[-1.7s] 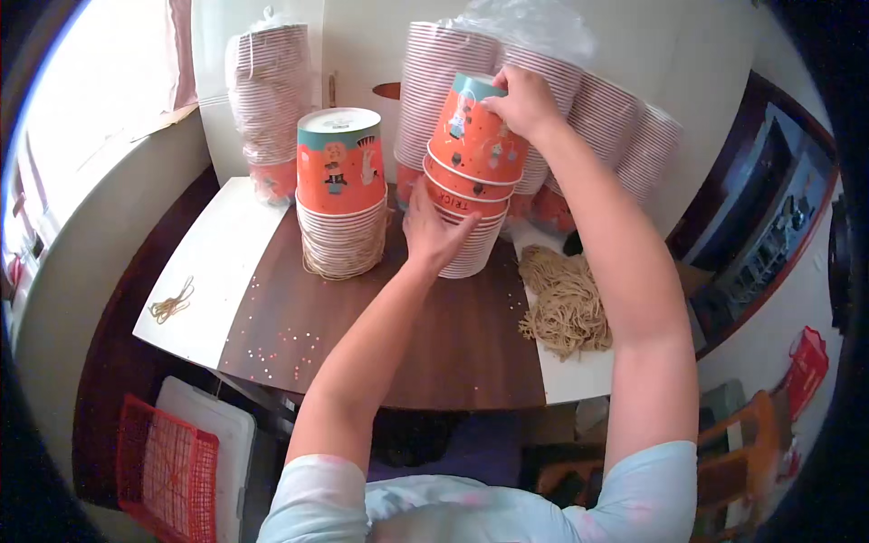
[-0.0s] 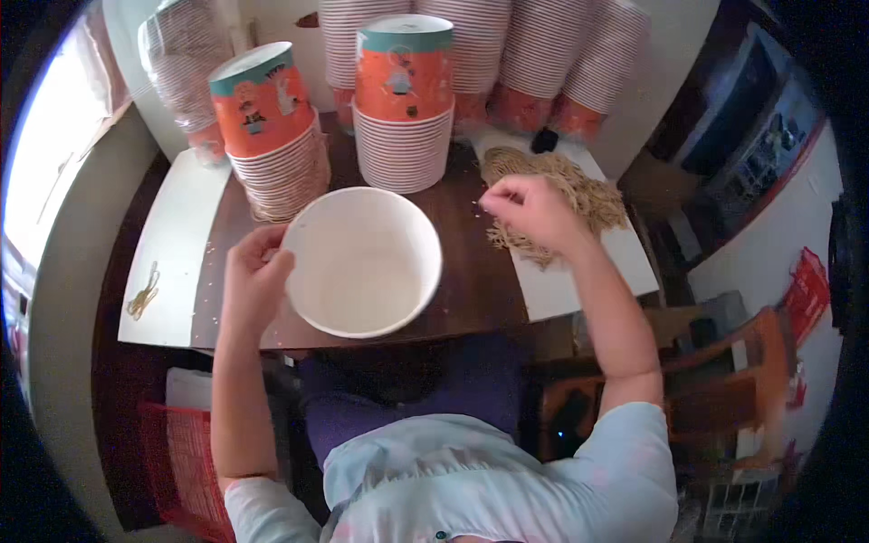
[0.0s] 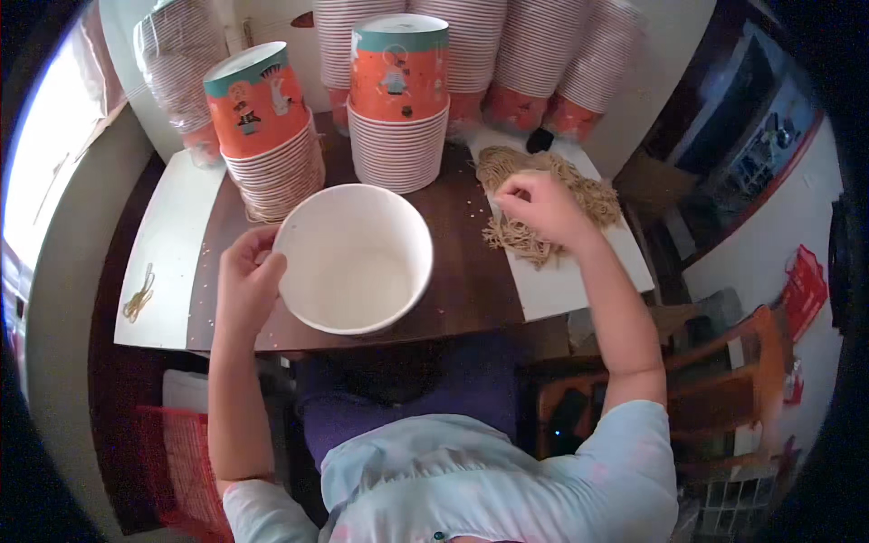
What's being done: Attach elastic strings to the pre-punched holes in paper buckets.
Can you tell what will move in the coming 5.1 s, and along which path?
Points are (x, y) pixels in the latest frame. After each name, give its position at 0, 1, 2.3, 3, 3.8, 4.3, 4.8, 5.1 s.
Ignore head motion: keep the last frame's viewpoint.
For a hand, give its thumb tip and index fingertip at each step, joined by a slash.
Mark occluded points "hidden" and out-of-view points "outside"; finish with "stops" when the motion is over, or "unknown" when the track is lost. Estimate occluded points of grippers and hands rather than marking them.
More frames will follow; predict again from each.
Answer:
tan elastic string: hidden hidden (518, 119) (445, 326) (402, 363) (412, 361) (392, 386) (346, 336)
left hand: (279, 258)/(286, 232) (255, 294)/(245, 264) (390, 226)/(384, 177) (378, 386)/(391, 392) (381, 352)/(407, 369) (390, 375)/(404, 381) (381, 390)/(386, 388) (331, 352)/(336, 345)
right hand: (499, 200)/(504, 202) (497, 168)/(500, 172) (540, 90)/(533, 104) (532, 245)/(526, 259) (415, 358)/(412, 348) (421, 375)/(414, 342) (400, 385)/(395, 371) (365, 337)/(359, 332)

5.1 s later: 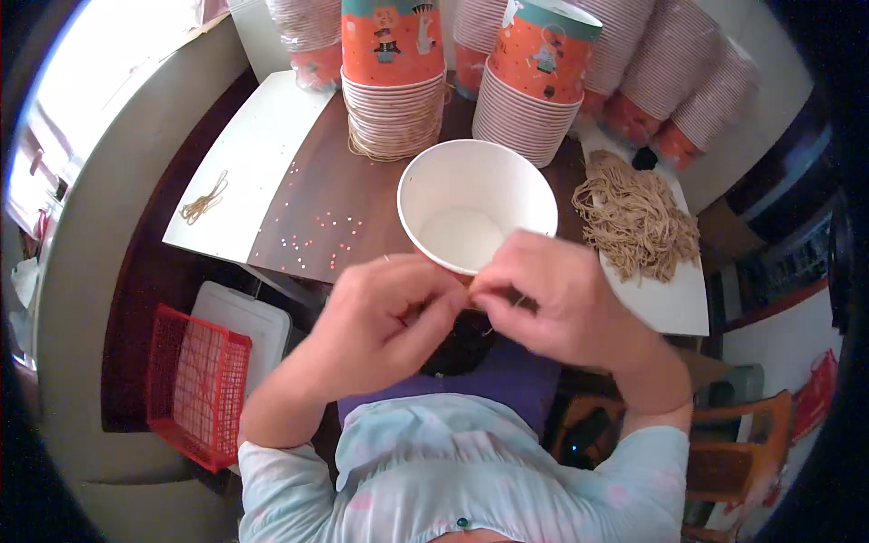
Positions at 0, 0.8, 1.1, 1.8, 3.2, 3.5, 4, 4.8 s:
orange paper bucket with white interior: (475, 208) (472, 230) (472, 229) (484, 214) (484, 206) (472, 204) (456, 193) (421, 193)
tan elastic string: (470, 291) (534, 280) (538, 280) (548, 262) (459, 287) (455, 286) (450, 272) (432, 268)
left hand: (449, 303)/(454, 297) (400, 185)/(405, 178) (398, 187)/(406, 177) (420, 216)/(429, 223) (449, 301)/(456, 267) (447, 291)/(452, 274) (452, 274)/(458, 276) (425, 269)/(428, 272)
right hand: (487, 296)/(489, 290) (434, 185)/(436, 185) (430, 182)/(432, 182) (457, 195)/(454, 182) (464, 302)/(467, 296) (463, 305)/(469, 297) (467, 272)/(471, 268) (446, 265)/(434, 262)

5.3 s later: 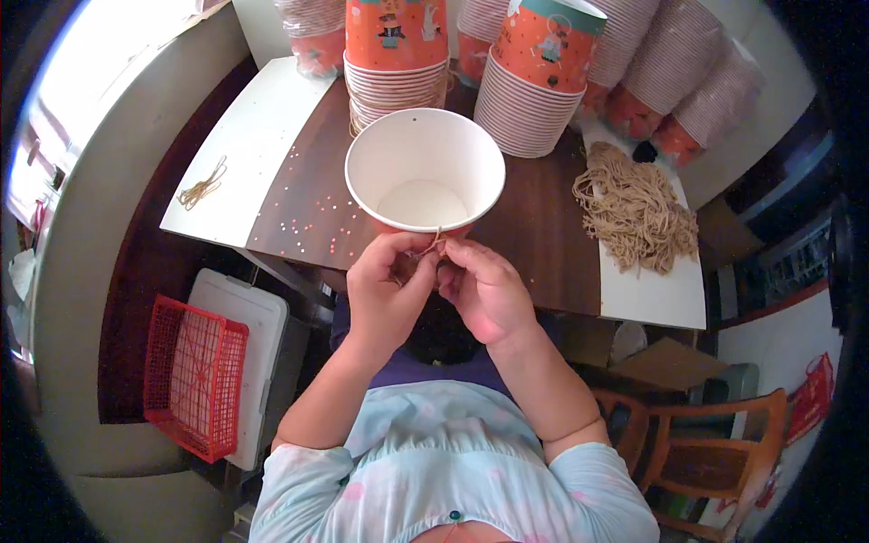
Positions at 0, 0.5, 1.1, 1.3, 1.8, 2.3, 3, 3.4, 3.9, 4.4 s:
orange paper bucket with white interior: (425, 174) (426, 173) (414, 171) (414, 171) (404, 166) (398, 168) (433, 182) (484, 181) stops
tan elastic string: (436, 244) (438, 242) (434, 243) (433, 241) (417, 248) (409, 259) (458, 281) (479, 284) (517, 286) (513, 305)
left hand: (433, 253)/(426, 243) (436, 257)/(428, 247) (426, 254)/(420, 253) (420, 251)/(416, 250) (416, 252)/(417, 239) (408, 287)/(413, 279) (416, 360)/(431, 341) (391, 357)/(402, 361) (433, 286)/(461, 325) (446, 327)/(450, 342)
right hand: (455, 241)/(441, 240) (456, 241)/(446, 242) (450, 235)/(443, 235) (447, 232)/(451, 236) (449, 240)/(462, 224) (416, 256)/(409, 242) (498, 215)/(501, 207) (567, 244)/(566, 190) (494, 303)/(496, 304) (513, 316)/(516, 293)

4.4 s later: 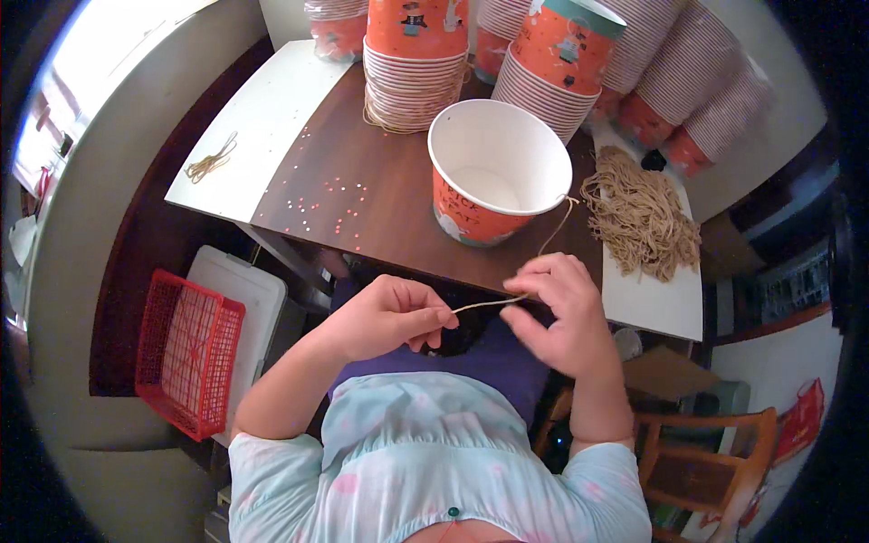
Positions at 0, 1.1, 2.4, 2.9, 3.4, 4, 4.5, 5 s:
orange paper bucket with white interior: (496, 171) (496, 171) (503, 174) (514, 200) (539, 196) stops
tan elastic string: (516, 296) (541, 258) (555, 219) (556, 213) (583, 192) (585, 191) (591, 189) (597, 186)
left hand: (447, 313)/(450, 329) (453, 299)/(456, 321) (446, 115)/(445, 116) (434, 184)/(437, 172) (420, 228)/(419, 216) (422, 231)/(421, 219) (414, 205)/(414, 202) (462, 231)/(460, 241)
right hand: (515, 306)/(520, 284) (471, 310)/(473, 299) (518, 230)/(523, 225) (538, 220)/(539, 211) (464, 219)/(463, 219) (463, 215)/(461, 215) (479, 216)/(473, 210) (493, 241)/(508, 233)

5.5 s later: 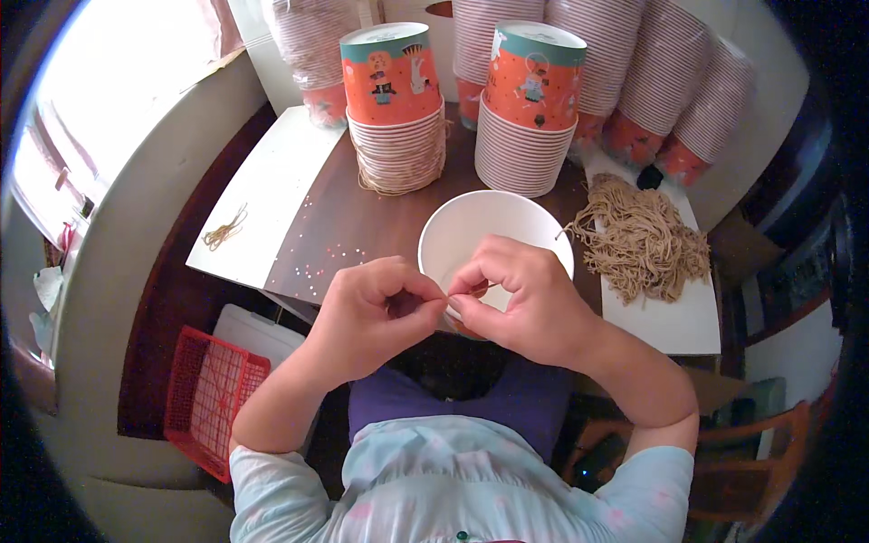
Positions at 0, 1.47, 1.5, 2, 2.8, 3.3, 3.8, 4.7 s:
tan elastic string: (482, 288) (563, 231) (563, 231) (563, 231) (564, 230) (564, 228) (441, 273) (486, 266)
left hand: (437, 307)/(432, 300) (412, 294)/(410, 281) (413, 294)/(411, 281) (412, 293)/(411, 280) (410, 295)/(408, 282) (410, 293)/(408, 279) (422, 267)/(430, 288) (431, 286)/(435, 275)
right hand: (463, 300)/(465, 293) (438, 276)/(439, 275) (437, 275)/(438, 274) (442, 274)/(445, 274) (443, 270)/(446, 274) (443, 273)/(449, 276) (459, 272)/(457, 262) (454, 285)/(456, 285)

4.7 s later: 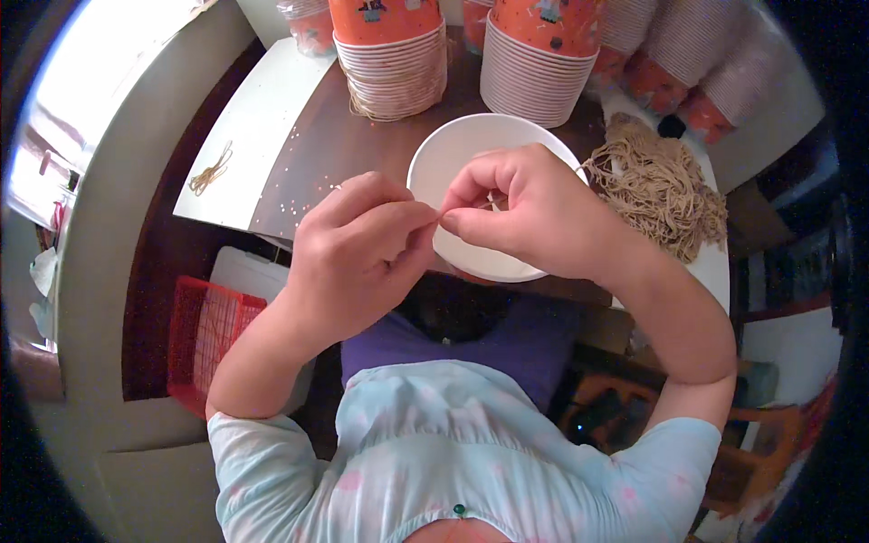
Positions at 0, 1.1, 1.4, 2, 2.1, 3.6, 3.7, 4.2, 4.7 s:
orange paper bucket with white interior: (494, 198) (499, 203) (499, 201) (503, 203) (518, 191) (472, 173) stops
tan elastic string: (492, 202) (582, 171) (582, 169) (453, 220) (476, 217) (441, 178) (444, 175) (455, 187) (449, 204)
left hand: (423, 225)/(428, 212) (395, 235)/(400, 216) (402, 240)/(406, 219) (415, 232)/(415, 239) (414, 233)/(418, 238) (423, 198)/(437, 206) (422, 197)/(436, 206) (429, 204)/(436, 213) (426, 223)/(431, 216)
right hand: (451, 224)/(454, 224) (442, 215)/(445, 215) (440, 216)/(440, 216) (477, 208)/(460, 186) (506, 214)/(489, 189) (472, 182)/(476, 155) (452, 230)/(458, 189) (523, 237)/(529, 223) (465, 237)/(461, 225)

